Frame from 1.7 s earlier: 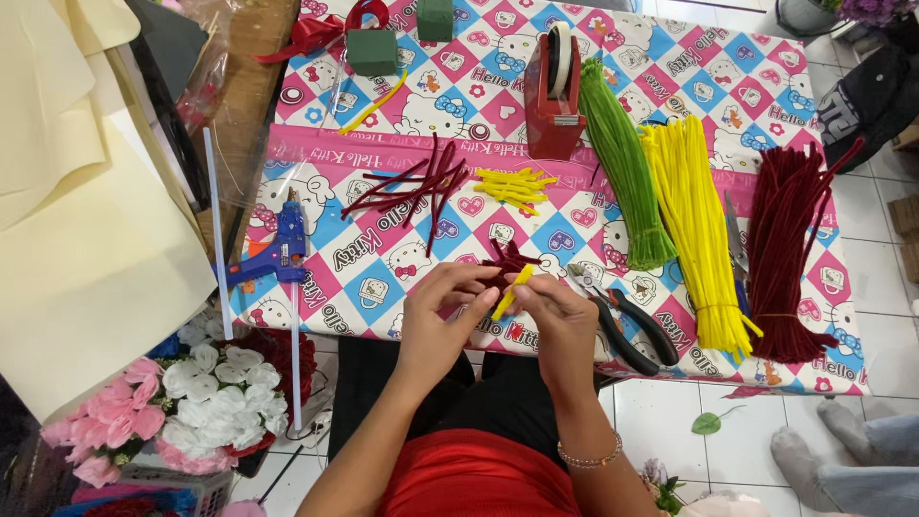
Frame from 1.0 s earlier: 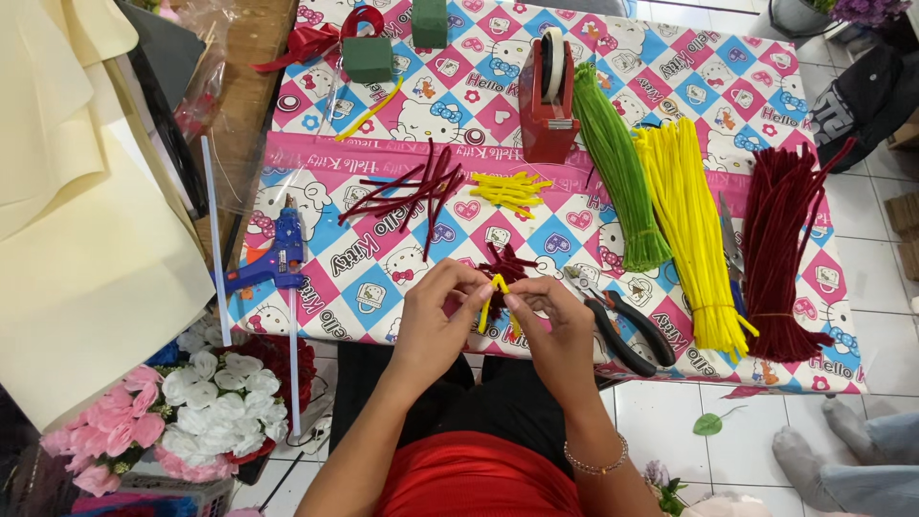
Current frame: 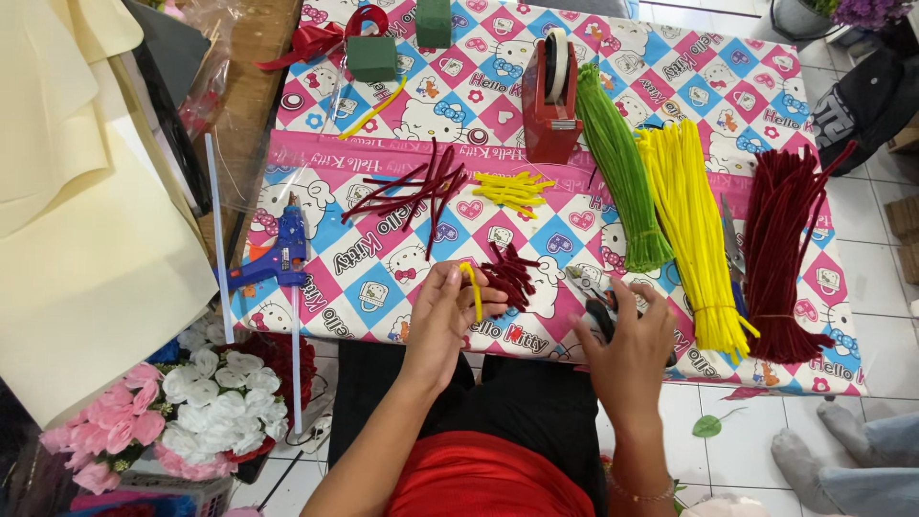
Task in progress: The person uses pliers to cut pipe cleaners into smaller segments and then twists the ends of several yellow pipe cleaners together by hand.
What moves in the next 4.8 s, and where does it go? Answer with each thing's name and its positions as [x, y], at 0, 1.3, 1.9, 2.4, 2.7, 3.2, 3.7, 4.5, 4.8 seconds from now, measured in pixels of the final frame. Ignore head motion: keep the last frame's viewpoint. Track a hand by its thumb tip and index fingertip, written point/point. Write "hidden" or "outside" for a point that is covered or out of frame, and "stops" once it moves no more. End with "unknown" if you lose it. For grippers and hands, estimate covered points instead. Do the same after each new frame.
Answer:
black-handled cutting pliers: [603, 310] [520, 324] [516, 330] [525, 338] [537, 343] [600, 308] [591, 296] stops
short yellow pipe cleaner: [471, 280] [478, 280] [482, 285] [496, 285] [509, 281] [505, 184] hidden hidden hidden
left hand: [454, 269]/[469, 272] [477, 284]/[482, 275] [482, 288]/[488, 283] [493, 288]/[499, 284] [505, 284]/[511, 279] [516, 184]/[516, 174] [401, 171]/[395, 158] [444, 201]/[444, 191] [401, 161]/[393, 145]
right hand: [572, 317]/[615, 285] [511, 365]/[529, 348] [511, 369]/[502, 324] [521, 343]/[498, 360] [535, 353]/[492, 349] [583, 318]/[604, 282] [573, 306]/[600, 275] stops

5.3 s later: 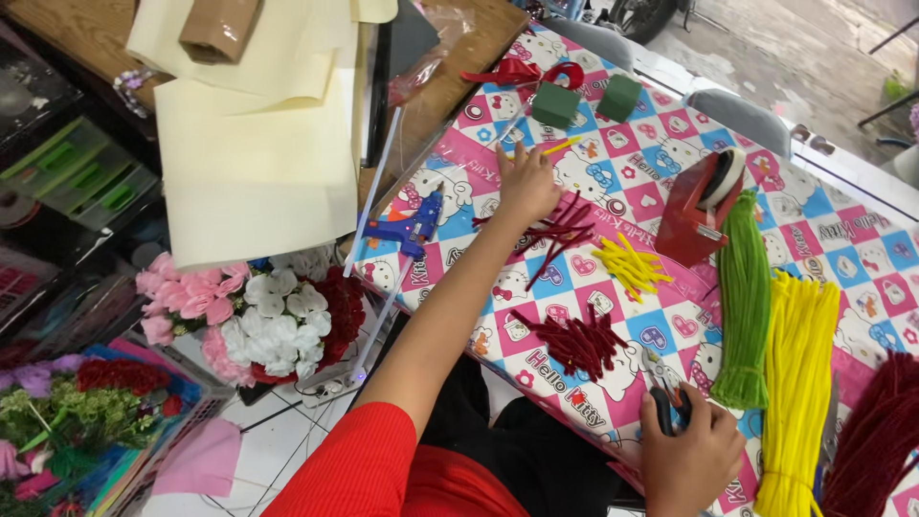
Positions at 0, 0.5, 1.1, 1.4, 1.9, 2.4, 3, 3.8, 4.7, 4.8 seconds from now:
black-handled cutting pliers: [668, 398] [669, 387] [693, 418] stops
longer yellow pipe cleaner: [557, 148] [565, 130] [648, 361] [631, 373] [625, 375] [620, 384] [621, 391] [676, 389] [641, 381] [635, 377]
left hand: [566, 186]/[548, 157] [579, 169]/[555, 146] [619, 378]/[627, 362] [600, 382]/[607, 364] [573, 338]/[606, 327] [585, 348]/[594, 353] [575, 351]/[577, 345] [636, 378]/[634, 371] [608, 349]/[610, 351] [598, 340]/[601, 341]
right hand: [649, 401]/[686, 388] [650, 386]/[688, 374] [638, 369]/[620, 354] [639, 373]/[625, 357] [662, 376]/[645, 360] [666, 385]/[644, 372] [637, 379]/[621, 361] [630, 391]/[628, 381] [601, 390]/[585, 394] [601, 388]/[591, 386]

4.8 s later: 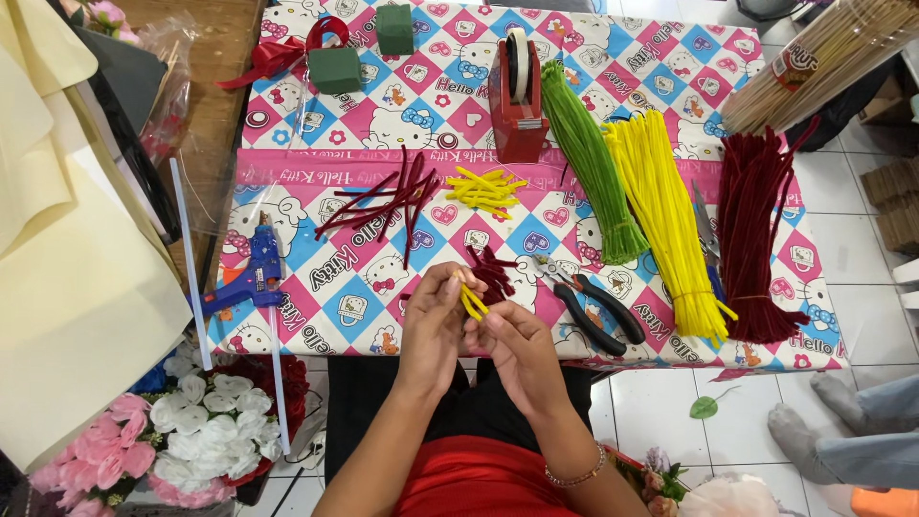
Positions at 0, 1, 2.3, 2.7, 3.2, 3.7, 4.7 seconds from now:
longer yellow pipe cleaner: [472, 302] [477, 301] [494, 315] [486, 308] [481, 290] [470, 283] [451, 277]
left hand: [455, 277]/[461, 277] [500, 322]/[498, 286] [494, 307]/[488, 308] [489, 303]/[484, 307] [474, 288]/[482, 287] [463, 278]/[471, 278] [436, 268]/[449, 264]
right hand: [490, 317]/[482, 319] [499, 317]/[507, 269] [501, 304]/[491, 286] [495, 315]/[493, 297] [501, 313]/[496, 295] [502, 320]/[490, 306] [541, 318]/[574, 280]

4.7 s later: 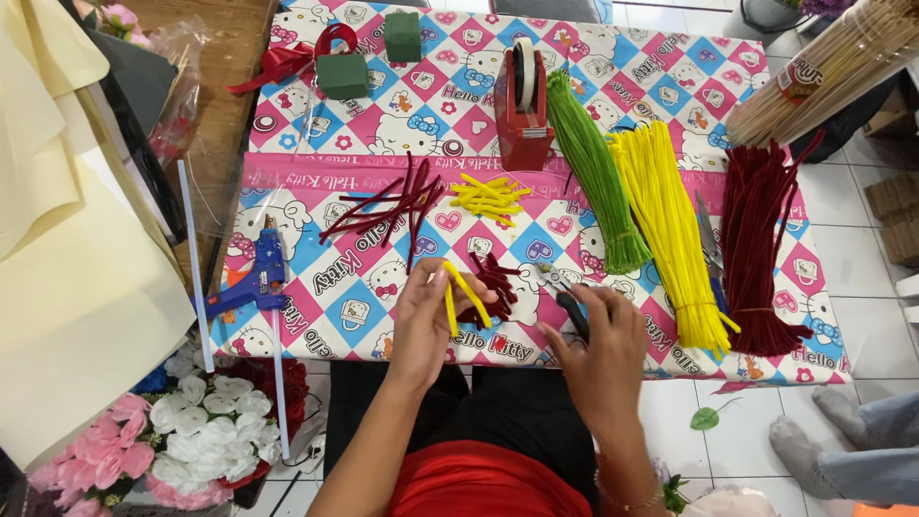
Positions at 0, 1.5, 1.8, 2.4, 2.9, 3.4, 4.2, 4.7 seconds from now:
black-handled cutting pliers: [577, 307] [509, 329] [502, 329] [511, 347] [515, 350] [516, 354] [511, 346] [506, 342]
longer yellow pipe cleaner: [454, 281] [469, 279] [460, 287] [471, 300] [476, 304] [473, 310] [469, 303] [462, 300]
left hand: [439, 272]/[452, 269] [461, 279]/[469, 290] [462, 284]/[464, 293] [476, 296]/[477, 307] [478, 302]/[482, 306] [477, 307]/[482, 309] [470, 300]/[477, 302] [464, 295]/[473, 302]
right hand: [543, 324]/[576, 287] [511, 373]/[525, 358] [505, 368]/[507, 346] [512, 370]/[496, 368] [514, 378]/[494, 367] [514, 371]/[499, 393] [516, 367]/[494, 383] [520, 369]/[476, 353]

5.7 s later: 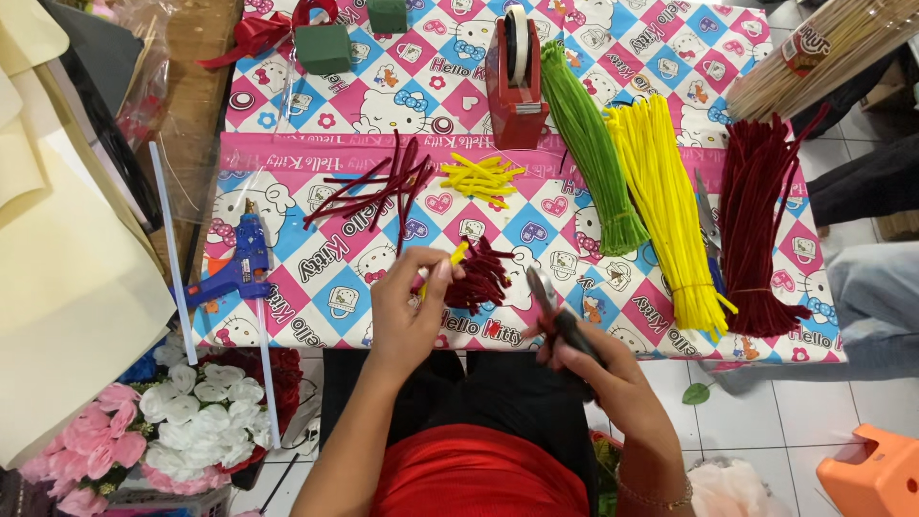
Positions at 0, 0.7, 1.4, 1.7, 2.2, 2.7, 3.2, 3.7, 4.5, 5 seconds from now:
black-handled cutting pliers: [557, 325] [590, 285] [582, 316] stops
longer yellow pipe cleaner: [451, 260] [466, 167] [484, 277] [494, 272] [483, 282] [478, 303] [477, 284] [481, 286] [471, 283] [440, 267]
left hand: [445, 265]/[453, 270] [475, 161]/[477, 159] [482, 253]/[484, 252] [488, 268]/[487, 253] [479, 276]/[480, 265] [480, 287]/[480, 278] [466, 263]/[474, 265] [472, 270]/[481, 277] [472, 303]/[470, 271] [442, 282]/[436, 275]
right hand: [561, 349]/[534, 334] [575, 297]/[600, 296] [486, 288]/[485, 283] [501, 283]/[499, 282] [487, 289]/[485, 295] [485, 296]/[480, 302] [489, 288]/[465, 299] [491, 289]/[478, 304] [490, 281]/[492, 294] [516, 234]/[502, 251]

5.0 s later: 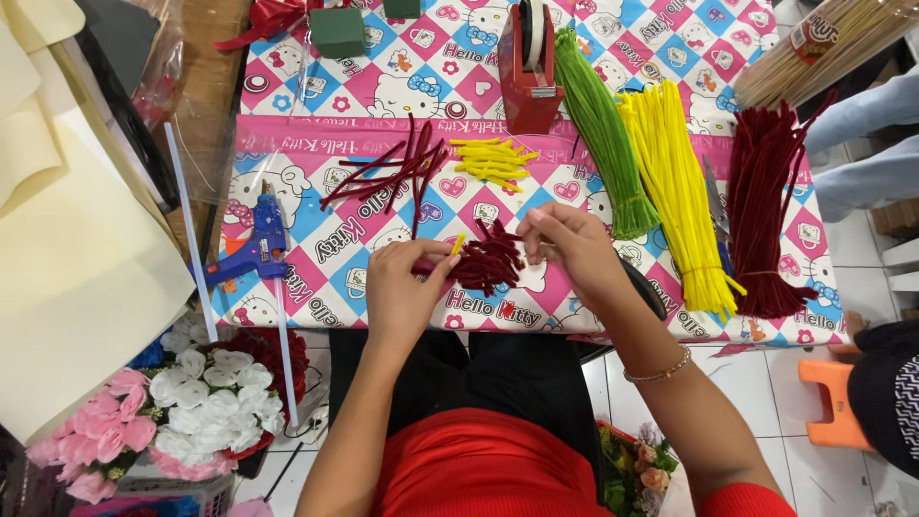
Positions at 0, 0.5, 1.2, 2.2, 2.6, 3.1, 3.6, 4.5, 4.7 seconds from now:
longer yellow pipe cleaner: [457, 247] [471, 248] [492, 246] [508, 213] [489, 201] [498, 217] [508, 223] [515, 264] [508, 255]
left hand: [458, 261]/[452, 254] [471, 263]/[452, 229] [489, 269]/[469, 220] [510, 232]/[466, 185] [493, 222]/[455, 170] [498, 237]/[434, 175] [505, 241]/[466, 194] [508, 288]/[490, 244] [508, 281]/[490, 234]
right hand: [532, 213]/[518, 231] [532, 241]/[522, 258] [491, 258]/[488, 251] [557, 240]/[551, 230] [558, 230]/[555, 219] [532, 225]/[520, 182] [540, 226]/[513, 206] [518, 265]/[511, 260] [510, 248]/[504, 250]

